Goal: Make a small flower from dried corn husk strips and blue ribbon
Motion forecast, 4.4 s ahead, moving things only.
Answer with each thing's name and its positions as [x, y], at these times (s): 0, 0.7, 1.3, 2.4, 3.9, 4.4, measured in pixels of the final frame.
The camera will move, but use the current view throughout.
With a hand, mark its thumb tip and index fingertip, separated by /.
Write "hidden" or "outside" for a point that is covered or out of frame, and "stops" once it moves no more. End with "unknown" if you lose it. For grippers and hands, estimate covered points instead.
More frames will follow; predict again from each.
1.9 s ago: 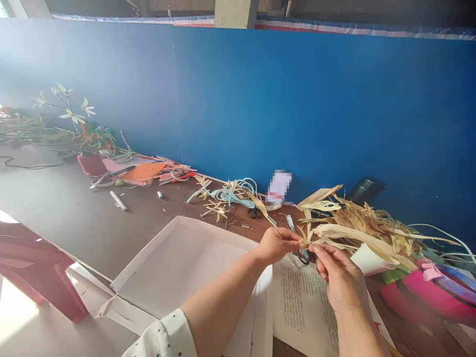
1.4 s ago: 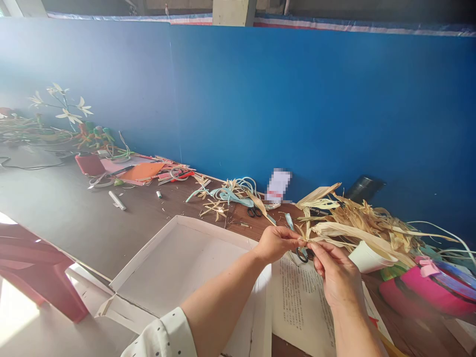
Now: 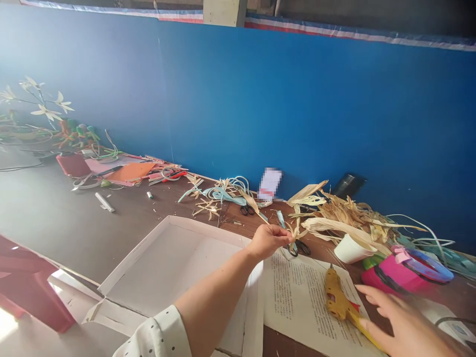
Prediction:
small corn husk flower: [295, 236] [288, 227] [286, 220] [287, 221] [280, 215] [280, 214]
yellow hot glue gun: [337, 297] [331, 260] [326, 228] [350, 242] [302, 237] [303, 237]
left hand: [297, 239]/[293, 240] [292, 228]/[287, 230] [290, 218]/[286, 222] [290, 221]/[286, 224] [284, 214]/[281, 218] [284, 214]/[281, 219]

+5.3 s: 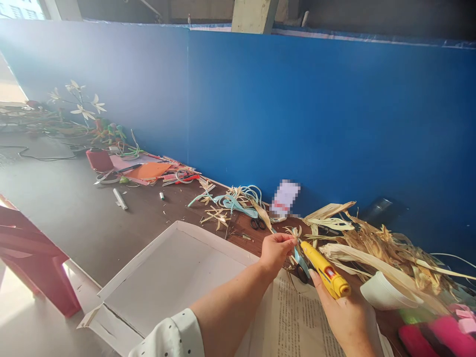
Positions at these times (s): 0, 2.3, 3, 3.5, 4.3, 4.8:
small corn husk flower: [297, 236] [305, 248] [308, 253] stops
yellow hot glue gun: [325, 270] [366, 335] stops
left hand: [302, 238]/[297, 242] [307, 250]/[302, 251] [307, 255]/[305, 254] [305, 256]/[307, 254] [301, 253]/[305, 251] [301, 253]/[305, 252]
right hand: [315, 276]/[318, 271] [313, 247]/[309, 248] [311, 250]/[310, 254] stops

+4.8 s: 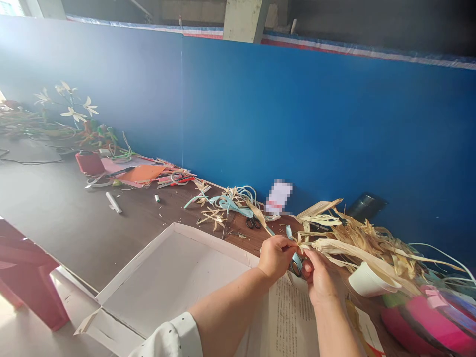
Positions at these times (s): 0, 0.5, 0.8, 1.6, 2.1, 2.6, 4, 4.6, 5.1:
left hand: [295, 248]/[298, 248] [294, 245]/[298, 245] [296, 244]/[298, 245] [293, 242]/[296, 244] [295, 242]/[294, 242] [294, 242]/[296, 243] [289, 247]/[300, 242] [284, 249]/[300, 246] [282, 248]/[297, 242]
right hand: [304, 246]/[303, 250] [310, 244]/[304, 244] [305, 248]/[305, 244] [301, 247]/[301, 246] [303, 244]/[305, 239] [298, 246]/[297, 241] [298, 246]/[298, 243] [304, 248]/[303, 246] [305, 247]/[304, 245]

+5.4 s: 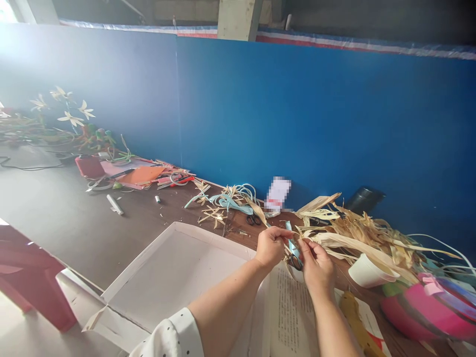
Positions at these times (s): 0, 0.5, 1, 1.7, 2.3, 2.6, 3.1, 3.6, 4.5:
small corn husk flower: [300, 236] [297, 237] [297, 237] [297, 237] [293, 239] [293, 240] [293, 238] [297, 239] [305, 250]
left hand: [279, 240]/[293, 234] [278, 240]/[290, 233] [278, 240]/[290, 233] [282, 234]/[292, 229] [295, 228]/[288, 236] [292, 228]/[286, 236] [290, 229]/[290, 233] [299, 242]/[295, 240] [303, 254]/[301, 252]
right hand: [301, 240]/[299, 241] [297, 240]/[297, 240] [297, 240]/[295, 240] [296, 242]/[296, 239] [291, 243]/[292, 243] [291, 243]/[293, 242] [292, 243]/[294, 240] [294, 242]/[296, 237] [312, 243]/[309, 245]

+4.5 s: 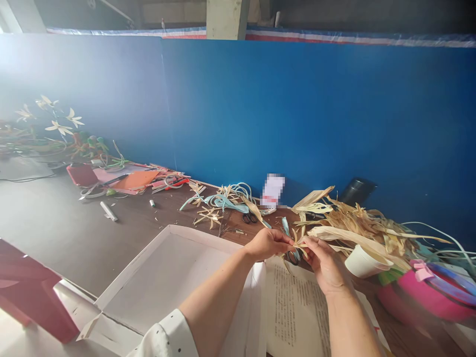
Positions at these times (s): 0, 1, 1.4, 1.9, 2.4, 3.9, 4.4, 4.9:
small corn husk flower: [299, 245] [300, 247] [299, 247] [299, 249] [298, 244] [290, 232] [289, 234] [293, 241]
left hand: [297, 249]/[295, 247] [299, 251]/[299, 249] [297, 249]/[297, 248] [299, 252]/[298, 250] [296, 248]/[294, 246] [290, 235]/[287, 232] [289, 235]/[286, 234] [293, 243]/[291, 241]
right hand: [306, 238]/[303, 240] [304, 240]/[306, 245] [315, 233]/[301, 237] [301, 242]/[302, 244] [315, 232]/[304, 235] [293, 227]/[295, 229] [298, 227]/[298, 231] [292, 229]/[298, 223]

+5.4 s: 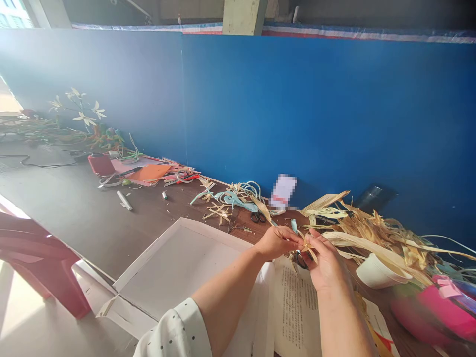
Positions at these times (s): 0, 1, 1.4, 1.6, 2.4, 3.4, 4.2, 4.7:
small corn husk flower: [306, 246] [301, 231] [302, 232] [300, 234] [294, 240] stops
left hand: [307, 248]/[306, 246] [301, 238]/[300, 232] [295, 226]/[297, 225] [291, 219]/[293, 228] [297, 226]/[289, 232] [295, 226]/[285, 232] [300, 232]/[289, 236] [297, 235]/[289, 237]
right hand: [307, 234]/[310, 230] [300, 237]/[303, 230] [304, 237]/[306, 232] [301, 237]/[302, 234] [292, 242]/[290, 238] stops

